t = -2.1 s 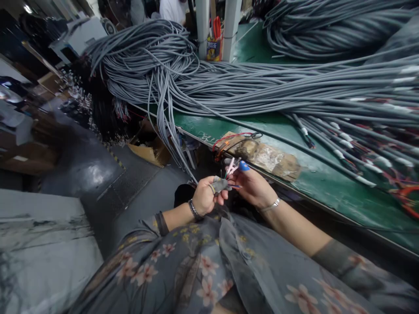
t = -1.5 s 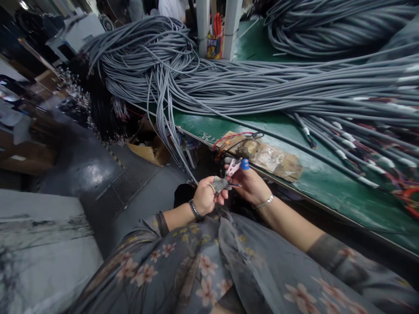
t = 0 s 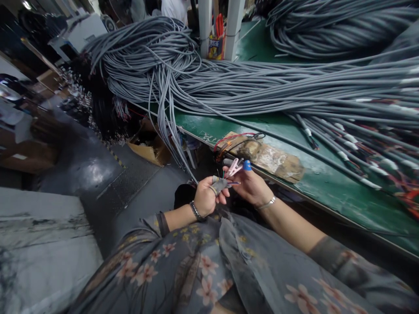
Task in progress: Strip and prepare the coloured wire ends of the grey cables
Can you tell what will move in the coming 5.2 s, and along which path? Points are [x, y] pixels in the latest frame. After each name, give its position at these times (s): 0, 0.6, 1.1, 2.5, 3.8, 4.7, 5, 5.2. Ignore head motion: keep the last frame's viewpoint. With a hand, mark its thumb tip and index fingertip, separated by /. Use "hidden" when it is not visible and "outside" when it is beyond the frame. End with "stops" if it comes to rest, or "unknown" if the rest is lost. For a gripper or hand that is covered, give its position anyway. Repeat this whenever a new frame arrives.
grey cable with fanned coloured wires: [222, 181] [222, 182] [223, 189] [221, 186] [221, 187] stops
left hand: [227, 179]/[223, 188] [227, 179]/[223, 189] [234, 192]/[224, 198] [225, 185]/[222, 192] [228, 188]/[223, 198] [227, 189]/[223, 200] [228, 191]/[225, 200] [231, 193]/[224, 202]
right hand: [241, 160]/[226, 167] [243, 157]/[232, 165] [226, 189]/[229, 188] [226, 185]/[231, 188] [223, 185]/[228, 188] [229, 183]/[230, 186] [225, 186]/[228, 187] [223, 187]/[227, 188]

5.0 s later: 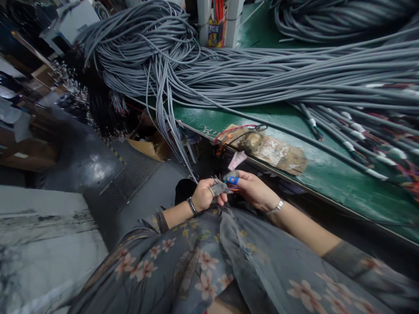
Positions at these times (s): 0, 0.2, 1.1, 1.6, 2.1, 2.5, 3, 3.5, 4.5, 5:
grey cable with fanned coloured wires: [221, 182] [221, 183] [222, 171] [222, 172] [221, 176] [221, 174] [221, 177] [221, 175] [221, 175] [221, 183]
left hand: [229, 184]/[225, 193] [231, 186]/[224, 195] [226, 174]/[225, 181] [227, 172]/[229, 179] [227, 177]/[225, 186] [229, 174]/[226, 181] [229, 178]/[226, 187] [232, 176]/[226, 184] [231, 176]/[225, 184] [231, 189]/[225, 193]
right hand: [225, 179]/[228, 181] [223, 181]/[227, 182] [244, 156]/[237, 165] [240, 152]/[231, 161] [239, 156]/[232, 162] [241, 152]/[232, 161] [245, 150]/[232, 162] [239, 155]/[230, 163] [246, 149]/[231, 162] [223, 182]/[225, 182]

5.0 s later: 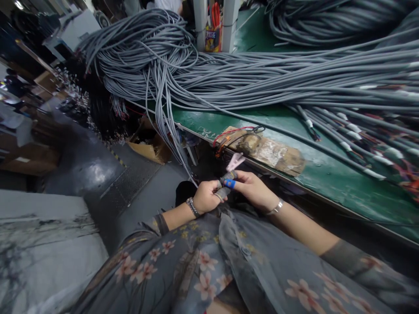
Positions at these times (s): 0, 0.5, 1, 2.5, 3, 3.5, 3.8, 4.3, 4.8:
grey cable with fanned coloured wires: [221, 185] [219, 180] [218, 183] [216, 180] [214, 178] [220, 184] [217, 180] [221, 174] [222, 175]
left hand: [231, 191]/[226, 195] [228, 178]/[224, 190] [228, 186]/[224, 195] [224, 179]/[221, 188] [220, 176]/[217, 186] [232, 185]/[223, 196] [224, 180]/[220, 190] [230, 174]/[226, 182] [231, 175]/[226, 183]
right hand: [223, 184]/[224, 184] [227, 183]/[230, 182] [229, 177]/[226, 180] [224, 181]/[230, 186] [225, 183]/[231, 188] [222, 179]/[228, 183] [233, 172]/[242, 181] [239, 155]/[230, 163] [238, 152]/[232, 163]

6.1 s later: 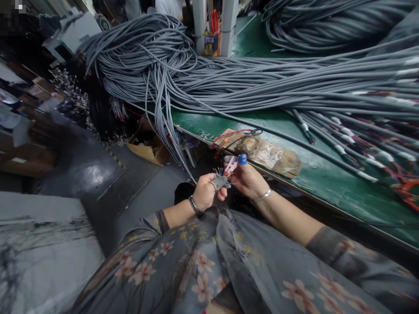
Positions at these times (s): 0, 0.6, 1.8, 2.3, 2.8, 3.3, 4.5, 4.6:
grey cable with fanned coloured wires: [219, 177] [217, 177] [219, 187] [216, 182] [216, 184] [216, 184] [216, 181] [215, 179]
left hand: [229, 175]/[224, 186] [223, 175]/[222, 185] [235, 194]/[225, 198] [228, 180]/[223, 190] [228, 185]/[224, 195] [228, 184]/[224, 195] [227, 180]/[225, 187] [225, 180]/[222, 185]
right hand: [237, 152]/[228, 161] [239, 158]/[229, 162] [222, 188]/[224, 187] [224, 184]/[228, 184] [227, 181]/[226, 182] [223, 183]/[227, 185] [243, 153]/[229, 166] [239, 153]/[228, 164]

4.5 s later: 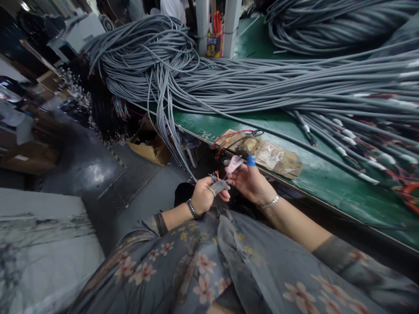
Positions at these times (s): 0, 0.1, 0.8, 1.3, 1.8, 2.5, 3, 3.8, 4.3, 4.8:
small bunch of grey cables: hidden hidden hidden hidden hidden hidden hidden [249, 125] [237, 123] [255, 117]
left hand: [227, 180]/[225, 187] [225, 179]/[223, 185] [229, 178]/[225, 182] [231, 180]/[226, 184] [225, 178]/[221, 185] [230, 175]/[225, 182] [221, 178]/[219, 186] [207, 129]/[212, 119] [199, 111]/[200, 103] [226, 120]/[230, 115]
right hand: [244, 153]/[230, 166] [240, 154]/[229, 164] [239, 159]/[233, 170] [241, 155]/[228, 163] [235, 160]/[230, 167] [236, 157]/[232, 162] [241, 160]/[235, 167] [303, 149]/[300, 153] [296, 152]/[292, 156] [288, 150]/[283, 150]

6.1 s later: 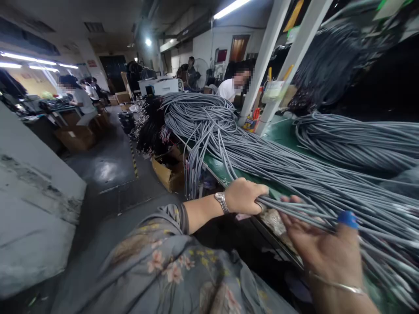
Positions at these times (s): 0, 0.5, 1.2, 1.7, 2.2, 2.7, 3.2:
small bunch of grey cables: [270, 202] [262, 220] [196, 201] [199, 201] [197, 203] [200, 201] [202, 201]
left hand: [257, 204]/[264, 199] [246, 216]/[252, 212] [215, 248]/[216, 239] [224, 226]/[210, 234] [219, 233]/[211, 239] [194, 185]/[200, 202] [232, 225]/[232, 225]
right hand: [337, 200]/[303, 202] [377, 227]/[379, 253] [213, 216]/[205, 212] [219, 221]/[212, 215] [220, 223]/[216, 227] [218, 238]/[218, 246] [224, 232]/[214, 240]

